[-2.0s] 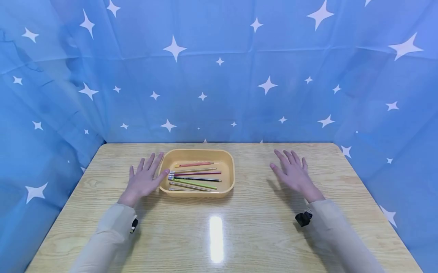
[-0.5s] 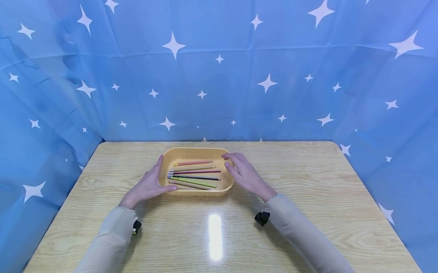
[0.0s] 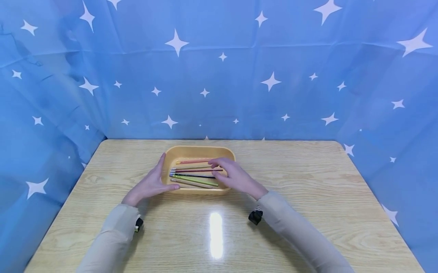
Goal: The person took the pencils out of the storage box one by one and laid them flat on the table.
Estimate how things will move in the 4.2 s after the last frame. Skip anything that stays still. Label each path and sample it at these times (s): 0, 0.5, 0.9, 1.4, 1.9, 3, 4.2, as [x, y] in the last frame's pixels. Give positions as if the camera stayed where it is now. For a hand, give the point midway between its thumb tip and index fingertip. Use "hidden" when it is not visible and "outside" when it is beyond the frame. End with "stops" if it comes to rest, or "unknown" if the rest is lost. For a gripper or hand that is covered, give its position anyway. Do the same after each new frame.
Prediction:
tan wooden pencil: hidden hidden hidden hidden [195, 181] [195, 176] [202, 170]
right hand: [215, 168] [204, 181] [197, 185] [197, 187] [200, 183] [196, 178] [205, 170]

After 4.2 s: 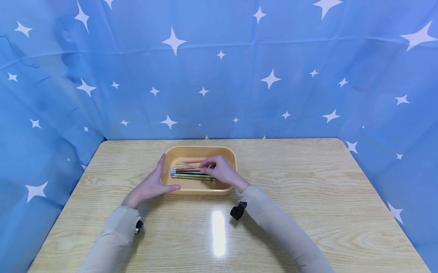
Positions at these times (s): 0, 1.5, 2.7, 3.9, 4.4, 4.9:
tan wooden pencil: [202, 170] [255, 160] [289, 173] stops
right hand: [205, 170] [259, 159] [297, 172] [287, 168] [268, 167] [247, 167]

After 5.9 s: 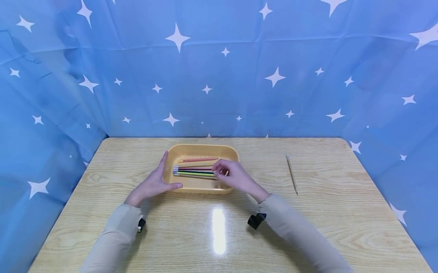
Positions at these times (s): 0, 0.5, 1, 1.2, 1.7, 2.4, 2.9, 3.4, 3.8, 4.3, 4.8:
teal pencil: hidden hidden hidden hidden hidden [204, 187] [200, 178] [204, 171] [209, 171] [223, 169] [241, 171]
right hand: [219, 173] [208, 183] [203, 185] [203, 185] [203, 187] [203, 186] [205, 178] [207, 171] [210, 170] [224, 168] [242, 169]

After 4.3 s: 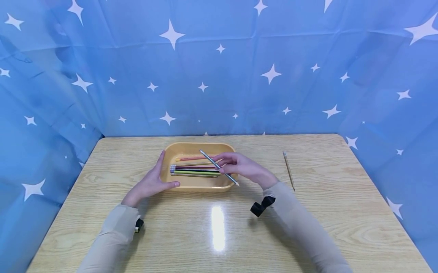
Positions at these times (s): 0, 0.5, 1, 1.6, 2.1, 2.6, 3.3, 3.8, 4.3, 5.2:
teal pencil: [220, 168] [238, 169] [251, 171] [271, 168] [284, 168] [294, 171] [298, 172] [297, 170] stops
right hand: [221, 166] [239, 167] [253, 168] [274, 166] [288, 167] [298, 169] [302, 170] [301, 169] [301, 168] [293, 165]

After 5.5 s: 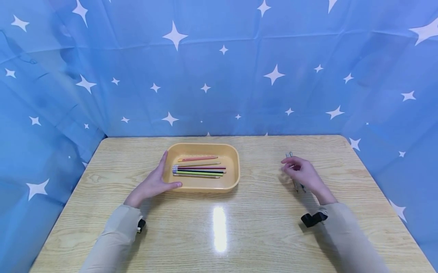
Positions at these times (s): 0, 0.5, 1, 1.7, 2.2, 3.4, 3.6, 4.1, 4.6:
right hand: [288, 166] [274, 166] [263, 163] [244, 160] [225, 169] [204, 176] [201, 176] stops

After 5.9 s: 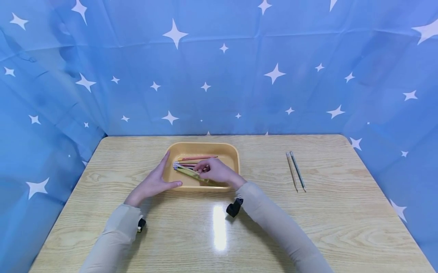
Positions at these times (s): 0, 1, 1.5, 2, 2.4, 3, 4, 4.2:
pale beige pencil: [197, 174] [212, 168] [239, 166] [274, 172] [282, 178] [295, 180] [312, 178] [312, 177]
right hand: [201, 174] [218, 169] [244, 166] [279, 171] [288, 177] [301, 180] [318, 177] [317, 176]

